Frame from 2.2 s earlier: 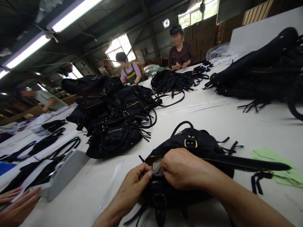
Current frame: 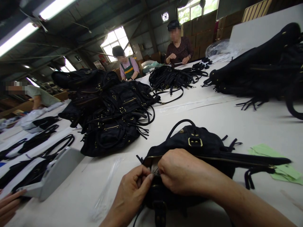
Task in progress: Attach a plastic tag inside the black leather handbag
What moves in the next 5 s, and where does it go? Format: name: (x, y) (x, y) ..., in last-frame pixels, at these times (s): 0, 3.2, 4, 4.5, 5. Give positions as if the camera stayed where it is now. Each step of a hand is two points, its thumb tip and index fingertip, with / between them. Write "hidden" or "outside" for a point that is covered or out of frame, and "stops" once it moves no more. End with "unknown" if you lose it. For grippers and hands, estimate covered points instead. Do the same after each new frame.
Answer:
black leather handbag: (188, 170) (167, 148) (173, 151) stops
small plastic tag: (156, 172) hidden (158, 140) stops
left hand: (153, 173)/(150, 183) (158, 143)/(160, 142) (156, 142)/(159, 140) (156, 143)/(159, 143) (156, 144)/(160, 144)
right hand: (165, 175)/(167, 179) (157, 139)/(160, 141) stops

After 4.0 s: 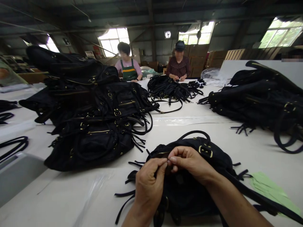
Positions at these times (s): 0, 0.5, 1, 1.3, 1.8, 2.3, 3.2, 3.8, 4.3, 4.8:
black leather handbag: (189, 180) (189, 181) (189, 181) (189, 181) (188, 182) (190, 177) (194, 174) (219, 185) (220, 177) (186, 131)
left hand: (164, 163)/(169, 161) (164, 164)/(169, 164) (164, 165)/(169, 166) (163, 165)/(168, 167) (160, 164)/(166, 166) (162, 163)/(167, 161) (163, 169)/(163, 165) unknown
right hand: (169, 159)/(170, 161) (167, 160)/(168, 162) (167, 160)/(169, 163) (165, 161)/(168, 164) (167, 162)/(163, 166) (168, 160)/(166, 164) (173, 159)/(170, 160) (218, 186)/(213, 175) (232, 148)/(233, 137) (236, 127)/(221, 116)

